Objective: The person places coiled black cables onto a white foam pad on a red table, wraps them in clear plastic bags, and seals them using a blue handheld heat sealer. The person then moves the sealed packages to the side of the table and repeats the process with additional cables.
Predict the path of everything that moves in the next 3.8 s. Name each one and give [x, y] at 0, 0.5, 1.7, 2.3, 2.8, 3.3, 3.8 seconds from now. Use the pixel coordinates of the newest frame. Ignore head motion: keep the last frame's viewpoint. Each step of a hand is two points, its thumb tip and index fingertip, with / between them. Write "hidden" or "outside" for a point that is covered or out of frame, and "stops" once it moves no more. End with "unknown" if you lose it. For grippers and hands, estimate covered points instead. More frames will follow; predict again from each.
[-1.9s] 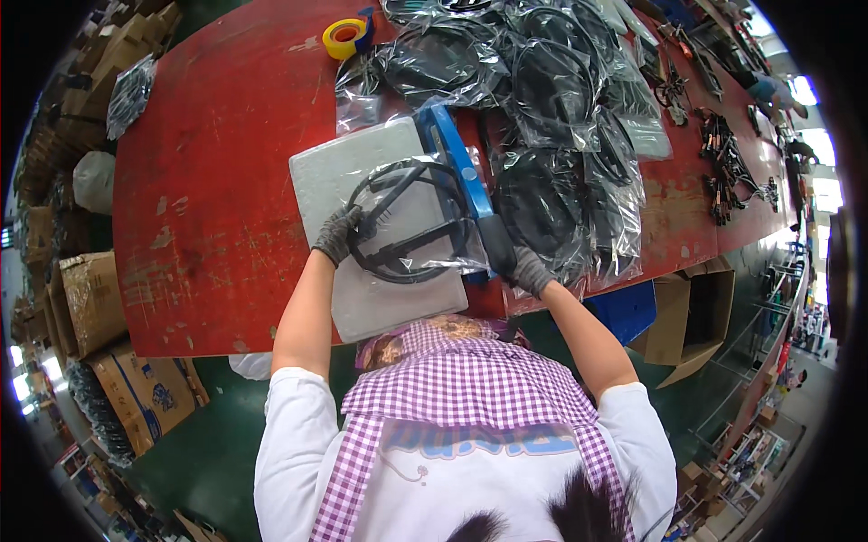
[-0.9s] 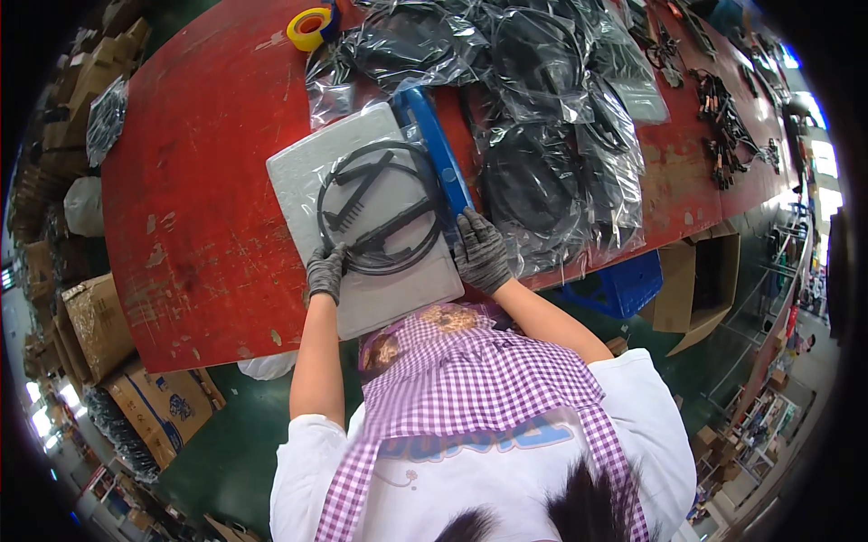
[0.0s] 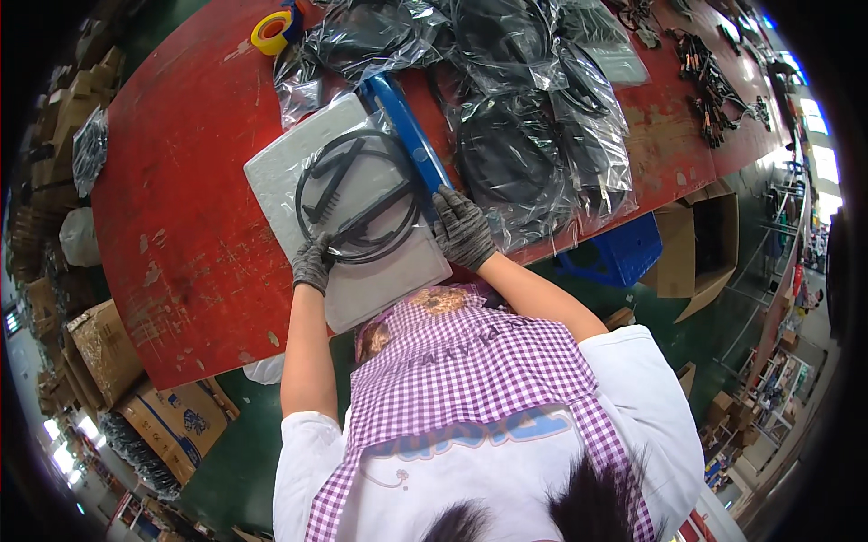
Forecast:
bagged coiled black cable: [358, 196] [320, 225] [256, 284] stops
bagged coiled black cable: [509, 156] [515, 158] [370, 256] [363, 200] [355, 197] stops
left hand: [325, 235]/[323, 234] [301, 274]/[299, 265] [327, 265]/[330, 259] [320, 208]/[318, 207] [308, 220]/[297, 219] [372, 240]/[381, 241] [382, 225]/[387, 226]
right hand: [443, 222]/[439, 196] [498, 214]/[489, 218] [457, 267]/[462, 272] [459, 155]/[467, 142] [442, 222]/[440, 194] stops

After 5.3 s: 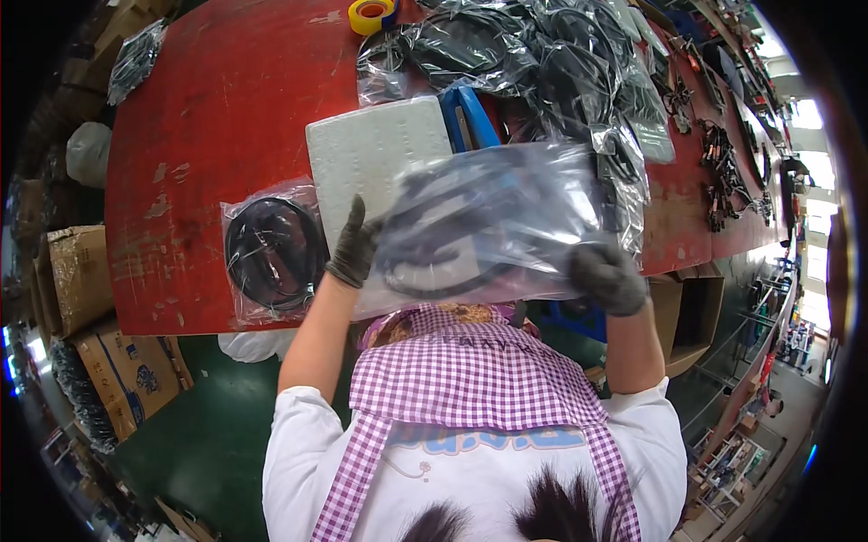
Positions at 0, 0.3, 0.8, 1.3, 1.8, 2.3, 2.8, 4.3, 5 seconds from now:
blue heat sealer: [477, 133] [477, 133] [477, 133] [487, 152] [489, 158] [481, 160] [495, 165] stops
bagged coiled black cable: [468, 228] [423, 248] [420, 195] [411, 195] [417, 196] [412, 197] [418, 193] [270, 250] [270, 250]
bagged coiled black cable: hidden [558, 227] [558, 227] [558, 227] [558, 227] [558, 227] [558, 227] [404, 238] [415, 187]
left hand: [361, 206]/[409, 217] [362, 242]/[366, 229] [367, 193]/[364, 182] [339, 190]/[343, 190] [361, 231]/[362, 230] [374, 236]/[374, 230] [384, 225]/[388, 223] [344, 233]/[360, 229] [365, 180]/[367, 177]
right hand: [560, 258]/[567, 286] [497, 284]/[507, 295] [529, 214]/[537, 197] [489, 239]/[496, 213] [488, 238]/[496, 214] [489, 238]/[495, 214] [550, 237]/[543, 224] [500, 270]/[499, 278] [511, 217]/[520, 192]

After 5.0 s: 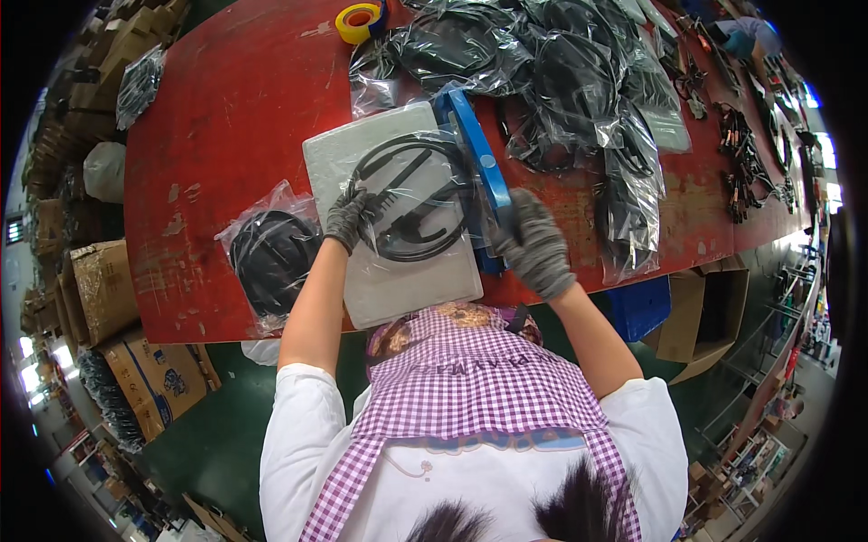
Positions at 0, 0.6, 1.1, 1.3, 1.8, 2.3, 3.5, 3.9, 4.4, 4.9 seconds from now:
bagged coiled black cable: [411, 198] [416, 194] [413, 196] [409, 194] [393, 198] [281, 256] stops
bagged coiled black cable: [628, 224] [628, 224] [628, 224] [628, 224] [628, 224] [633, 176] [426, 200] [413, 200] stops
left hand: [364, 192]/[367, 188] [365, 257]/[368, 259] [425, 230]/[432, 230] [425, 230]/[431, 229] [397, 234]/[398, 234] [243, 279]/[235, 280] [382, 208]/[382, 203] [366, 211]/[360, 206] [531, 487]/[593, 479] [541, 522]/[602, 512]
right hand: [505, 226]/[514, 199] [489, 246]/[490, 222] [487, 248]/[490, 225] [489, 246]/[490, 222] [615, 191]/[613, 184] [670, 164]/[660, 166] [520, 228]/[522, 229] [493, 242]/[501, 211] [491, 242]/[494, 218] [492, 240]/[495, 215]

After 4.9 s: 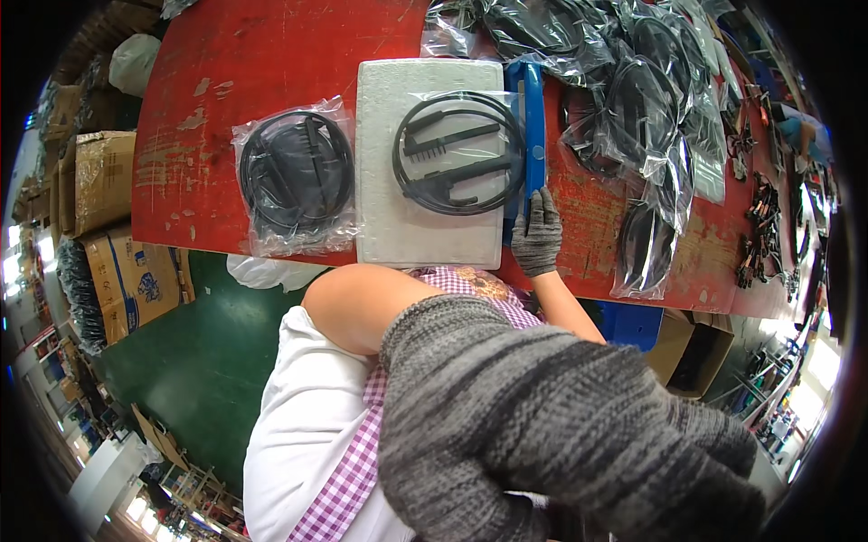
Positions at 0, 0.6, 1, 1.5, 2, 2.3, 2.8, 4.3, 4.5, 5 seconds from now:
bagged coiled black cable: [457, 153] [459, 152] [453, 157] [387, 187] [313, 172] [300, 178] [306, 170] [186, 12] stops
left hand: [599, 507]/[655, 499] [421, 170]/[409, 156] [418, 180]/[417, 181] [382, 251]/[372, 232] [322, 230]/[329, 224] [295, 223]/[305, 218] [318, 226]/[327, 223] [173, 28]/[177, 34] [156, 44]/[167, 40] [236, 208]/[241, 186]
right hand: [526, 216]/[538, 192] [525, 214]/[537, 190] [525, 228]/[514, 227] [424, 201]/[423, 202] [337, 128]/[359, 121] [311, 135]/[332, 129] [327, 141]/[328, 154] [220, 115]/[222, 96] [220, 116]/[222, 96] [210, 110]/[220, 100]

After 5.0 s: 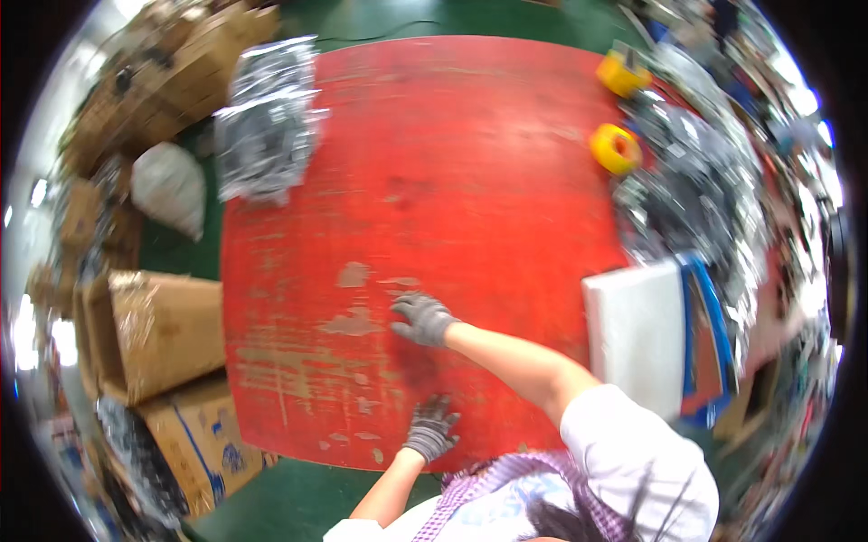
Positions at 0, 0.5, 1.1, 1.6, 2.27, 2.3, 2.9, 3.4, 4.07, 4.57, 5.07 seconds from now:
blue heat sealer: [705, 336] [705, 336] [705, 336] [705, 336] [705, 336] [705, 336] [705, 336] [699, 315] [708, 317] [711, 316] [713, 326]
bagged coiled black cable: [769, 310] [769, 310] [716, 272] [797, 302] [662, 391] [662, 385] [641, 332] [634, 330] [631, 327] [616, 321] [588, 357]
left hand: [450, 431]/[444, 406] [560, 406]/[571, 378] [634, 439]/[630, 421] [704, 392]/[701, 386] [627, 378]/[625, 373] [629, 369]/[628, 364] [625, 318]/[623, 318] [620, 320]/[610, 322] [617, 362]/[613, 358] [606, 356]/[603, 352] [581, 403]/[577, 396]
right hand: [395, 328]/[396, 310] [735, 435]/[721, 434] [703, 304]/[702, 310] [809, 312]/[802, 321] [703, 403]/[702, 409] [703, 400]/[702, 407] [715, 347]/[716, 331] [692, 367]/[701, 349] [693, 368]/[701, 350] [695, 365]/[700, 347] [716, 362]/[715, 363]

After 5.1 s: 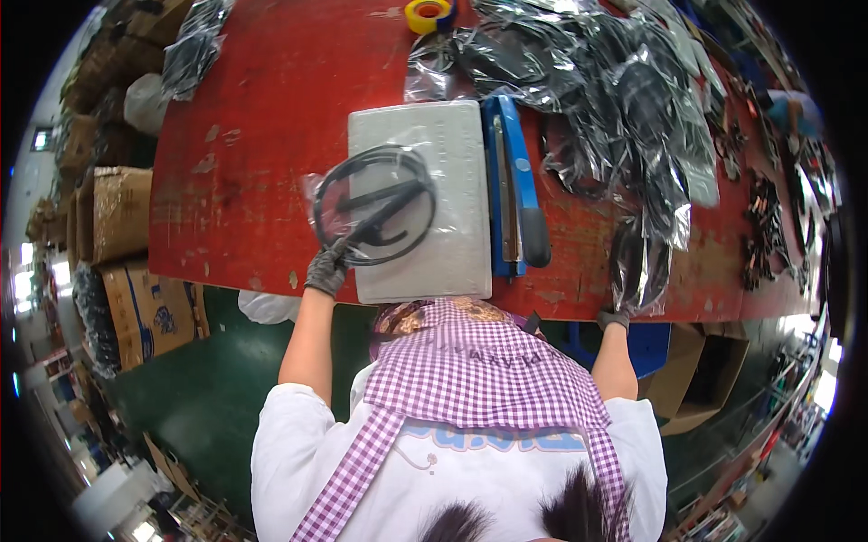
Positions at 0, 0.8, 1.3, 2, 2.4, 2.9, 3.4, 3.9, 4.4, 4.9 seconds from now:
blue heat sealer: [514, 180] [514, 180] [514, 180] [508, 165] [508, 167] [509, 168] [518, 176] [531, 184] stops
bagged coiled black cable: [374, 205] [309, 223] [308, 226] [308, 226] [308, 226] [308, 226] [308, 226] hidden hidden hidden
bagged coiled black cable: [640, 266] [571, 219] [440, 240] [440, 190] [441, 191] [441, 191] [436, 188] [313, 228] [294, 224] [297, 229]
bagged coiled black cable: [575, 156] [575, 156] [575, 156] [575, 156] [575, 156] [575, 156] [575, 156] [587, 161] [603, 156] [465, 212]
left hand: [343, 242]/[343, 235] [340, 237]/[345, 238] [394, 224]/[397, 217] [395, 180]/[394, 173] [386, 233]/[379, 230] [445, 232]/[453, 238] [443, 227]/[443, 231] [287, 231]/[285, 225] [307, 209]/[298, 201] [397, 208]/[421, 203]
right hand: [622, 301]/[620, 302] [653, 257]/[684, 233] [514, 275]/[513, 288] [503, 245]/[517, 217] [505, 248]/[511, 224] [504, 247]/[510, 224] [538, 206]/[539, 199] [565, 149]/[553, 155] [668, 124]/[659, 129] [551, 274]/[541, 270]

